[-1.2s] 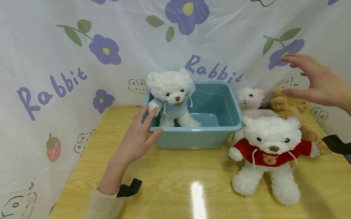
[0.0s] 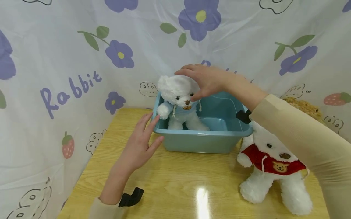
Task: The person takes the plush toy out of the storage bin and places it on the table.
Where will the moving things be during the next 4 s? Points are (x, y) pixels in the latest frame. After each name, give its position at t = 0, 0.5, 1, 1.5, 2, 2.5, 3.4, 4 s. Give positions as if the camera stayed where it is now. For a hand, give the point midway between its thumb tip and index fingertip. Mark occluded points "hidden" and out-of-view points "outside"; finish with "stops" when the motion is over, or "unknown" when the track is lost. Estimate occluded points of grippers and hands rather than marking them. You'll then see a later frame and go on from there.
white teddy bear in blue hoodie: (183, 106) (183, 109) (182, 109) (183, 107) (189, 103) (198, 99) (218, 83) (237, 66)
left hand: (157, 126) (160, 124) (161, 125) (160, 124) (164, 125) (166, 126) (169, 127) unknown
right hand: (177, 88) (172, 97) (170, 98) (171, 95) (176, 91) (183, 86) (207, 69) (235, 45)

